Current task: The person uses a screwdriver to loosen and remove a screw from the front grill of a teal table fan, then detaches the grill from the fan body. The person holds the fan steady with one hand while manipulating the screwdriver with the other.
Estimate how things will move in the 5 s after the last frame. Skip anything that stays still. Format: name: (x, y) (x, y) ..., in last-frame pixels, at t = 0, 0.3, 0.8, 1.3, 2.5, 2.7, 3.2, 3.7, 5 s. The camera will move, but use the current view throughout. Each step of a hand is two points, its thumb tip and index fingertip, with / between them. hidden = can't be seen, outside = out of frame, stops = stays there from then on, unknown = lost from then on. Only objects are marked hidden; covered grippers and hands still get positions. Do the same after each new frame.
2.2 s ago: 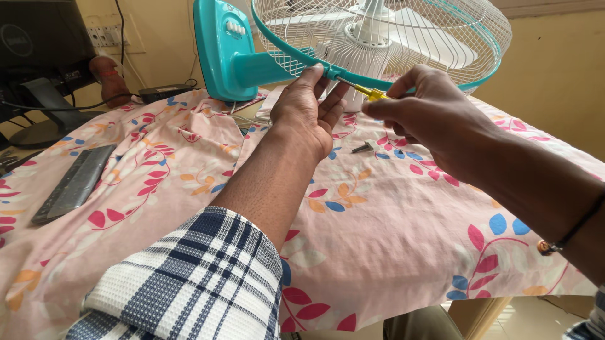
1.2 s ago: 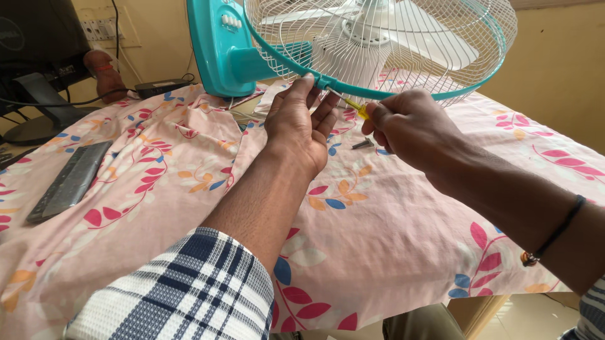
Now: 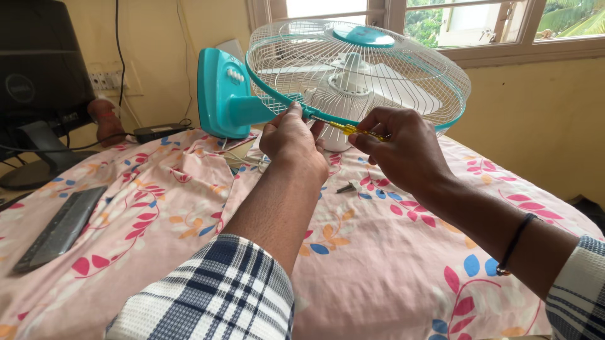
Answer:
left hand: (295, 105)/(293, 112) (296, 102)/(295, 109) (299, 104)/(298, 110) (300, 101)/(299, 107) (297, 105)/(297, 112) (295, 110)/(294, 118) (298, 106)/(297, 113) (300, 107)/(302, 114) (307, 105)/(307, 112)
right hand: (351, 136)/(358, 140) (355, 128)/(361, 127) (358, 125)/(364, 122) (352, 127)/(363, 148) (357, 122)/(355, 117) (352, 129)/(352, 129) (354, 126)/(348, 150) (357, 132)/(361, 125) (366, 143)/(374, 143)

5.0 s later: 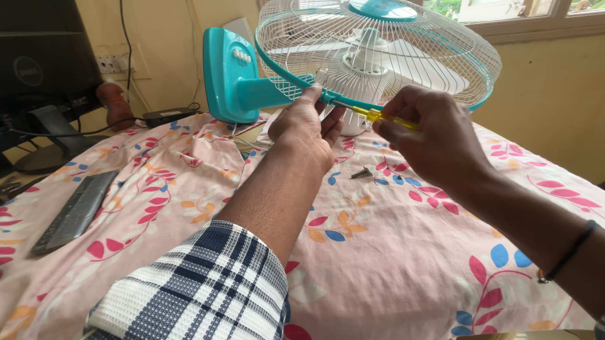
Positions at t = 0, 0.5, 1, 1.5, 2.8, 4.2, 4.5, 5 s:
left hand: (316, 86)/(317, 94) (315, 82)/(314, 91) (314, 86)/(314, 91) (315, 87)/(314, 94) (310, 90)/(310, 97) (311, 78)/(318, 82) stops
right hand: (379, 125)/(388, 125) (373, 116)/(377, 124) (371, 113)/(362, 139) (378, 122)/(380, 115) (366, 120)/(361, 134) (386, 126)/(380, 116) (381, 124)/(376, 115) (382, 120)/(376, 100)

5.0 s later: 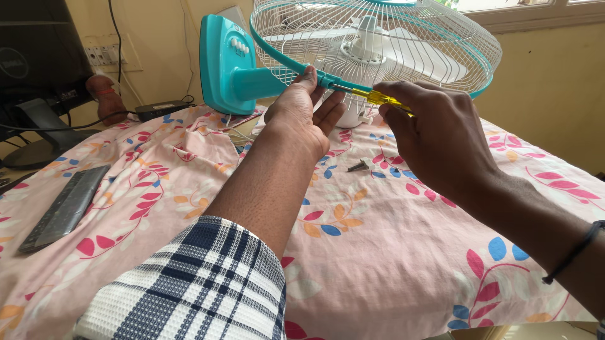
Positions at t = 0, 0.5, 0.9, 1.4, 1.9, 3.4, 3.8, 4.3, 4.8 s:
yellow-handled screwdriver: (375, 97) (372, 108) (375, 106) (372, 107) (373, 104) (377, 99) (368, 108) (379, 115) (379, 105)
left hand: (310, 69)/(317, 71) (313, 66)/(319, 69) (315, 71)/(321, 75) (315, 71)/(314, 75) (315, 70)/(319, 77) (318, 76)/(320, 84) stops
right hand: (385, 110)/(378, 89) (378, 122)/(375, 89) (379, 118)/(375, 91) (383, 100)/(360, 121) (377, 111)/(379, 118) (374, 101)/(381, 100) (370, 103)/(367, 128) (385, 91)/(373, 126) (384, 105)/(385, 103)

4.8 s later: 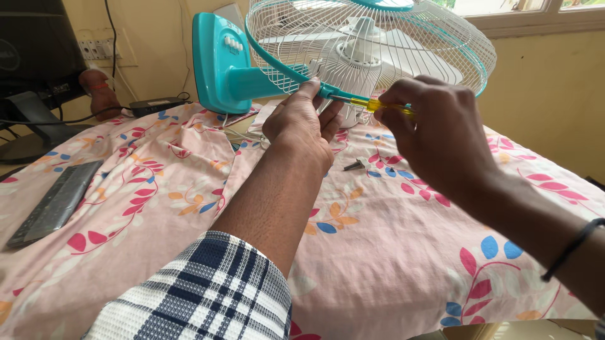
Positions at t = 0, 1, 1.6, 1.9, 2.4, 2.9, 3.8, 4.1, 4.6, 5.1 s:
right hand: (378, 105)/(379, 103) (367, 119)/(369, 122) (370, 104)/(375, 115) (368, 98)/(364, 124) (359, 119)/(361, 122) (377, 127)/(375, 112) (373, 123)/(367, 107) (376, 129)/(371, 107) (379, 125)/(370, 105) (385, 115)/(378, 95)

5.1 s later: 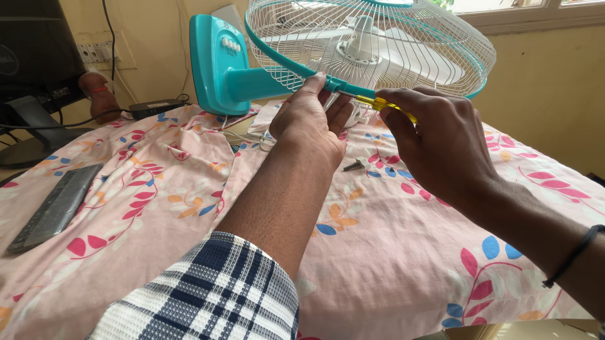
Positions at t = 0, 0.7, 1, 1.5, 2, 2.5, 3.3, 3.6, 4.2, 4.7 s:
right hand: (386, 114)/(379, 94) (389, 114)/(373, 88) (387, 119)/(371, 93) (385, 118)/(370, 97) (374, 101)/(364, 127) (378, 99)/(383, 120) (379, 100)/(376, 106) (377, 99)/(375, 126) (379, 104)/(374, 123) (379, 112)/(372, 120)

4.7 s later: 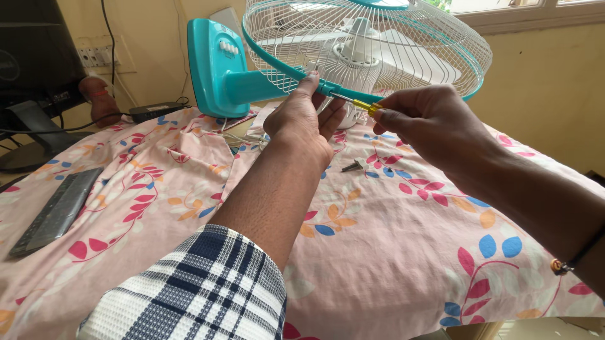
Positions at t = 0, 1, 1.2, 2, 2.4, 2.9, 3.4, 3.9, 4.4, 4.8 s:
yellow-handled screwdriver: (373, 110) (377, 112) (377, 108) (377, 111) (372, 109) (362, 106) (366, 103) (376, 120) (383, 118) (381, 121)
right hand: (375, 116)/(369, 124) (378, 120)/(375, 110) (380, 112)/(376, 101) (382, 119)/(379, 109) (379, 110)/(377, 107) (367, 108)/(381, 118) (377, 99)/(380, 109) (379, 104)/(368, 130) (378, 128)/(373, 121) (375, 129)/(370, 120)

